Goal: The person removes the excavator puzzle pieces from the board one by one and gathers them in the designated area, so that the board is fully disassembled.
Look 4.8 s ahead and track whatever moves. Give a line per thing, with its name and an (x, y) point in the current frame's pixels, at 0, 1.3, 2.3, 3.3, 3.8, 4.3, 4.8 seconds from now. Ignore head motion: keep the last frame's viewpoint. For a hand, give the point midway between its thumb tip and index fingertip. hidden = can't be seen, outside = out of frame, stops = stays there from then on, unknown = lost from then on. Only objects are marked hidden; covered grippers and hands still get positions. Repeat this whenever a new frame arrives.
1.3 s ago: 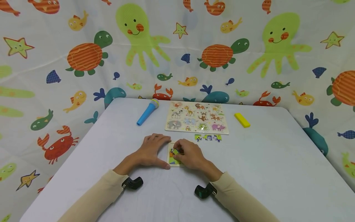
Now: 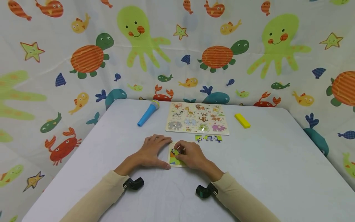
green and orange puzzle piece: (175, 152) (186, 145) (199, 140) (199, 147) stops
right hand: (172, 154) (184, 144) (199, 139) (197, 145) stops

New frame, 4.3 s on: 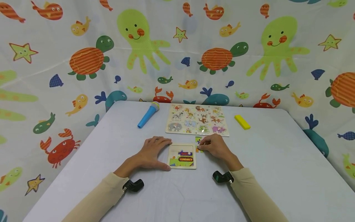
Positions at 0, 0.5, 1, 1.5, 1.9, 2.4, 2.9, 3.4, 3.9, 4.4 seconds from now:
right hand: (196, 148) (195, 148) (194, 147) (195, 144) (190, 146) (180, 149) (178, 153) stops

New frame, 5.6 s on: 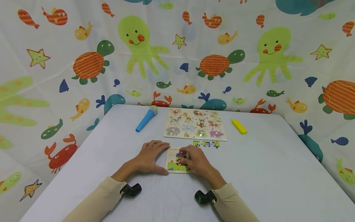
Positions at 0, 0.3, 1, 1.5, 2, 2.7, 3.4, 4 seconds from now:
purple, red and green puzzle piece: (180, 156) (181, 155) (190, 151) (197, 149) (204, 150) (208, 152) stops
right hand: (176, 156) (177, 155) (187, 151) (195, 151) (202, 151) (206, 153) stops

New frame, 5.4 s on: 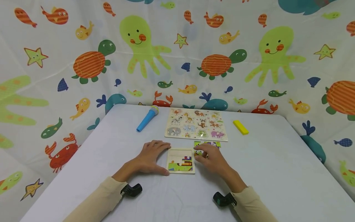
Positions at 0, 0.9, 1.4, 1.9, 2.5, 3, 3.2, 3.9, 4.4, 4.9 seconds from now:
purple and red edge puzzle piece: (187, 158) (187, 158) (187, 159) (187, 159) (187, 158) (187, 158) (187, 158) (187, 156) (190, 156) (198, 154)
right hand: (191, 154) (181, 161) (183, 162) (183, 163) (183, 161) (183, 161) (183, 161) (183, 158) (186, 158) (194, 156)

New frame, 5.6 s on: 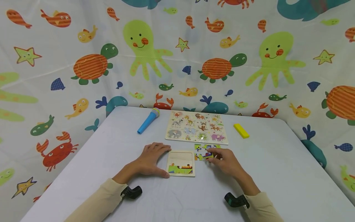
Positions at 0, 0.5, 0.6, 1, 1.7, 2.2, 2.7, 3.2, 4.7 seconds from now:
purple and red edge puzzle piece: (209, 155) (212, 156) (213, 156) (219, 156) stops
right hand: (205, 156) (211, 157) (212, 157) (216, 156) (217, 157) (216, 158) (216, 158) (217, 156) (186, 153)

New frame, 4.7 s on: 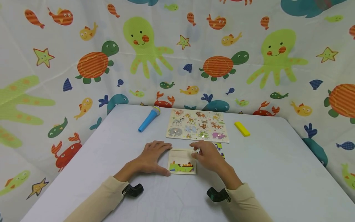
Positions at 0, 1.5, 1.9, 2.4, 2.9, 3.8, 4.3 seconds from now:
right hand: (187, 151) (168, 166) stops

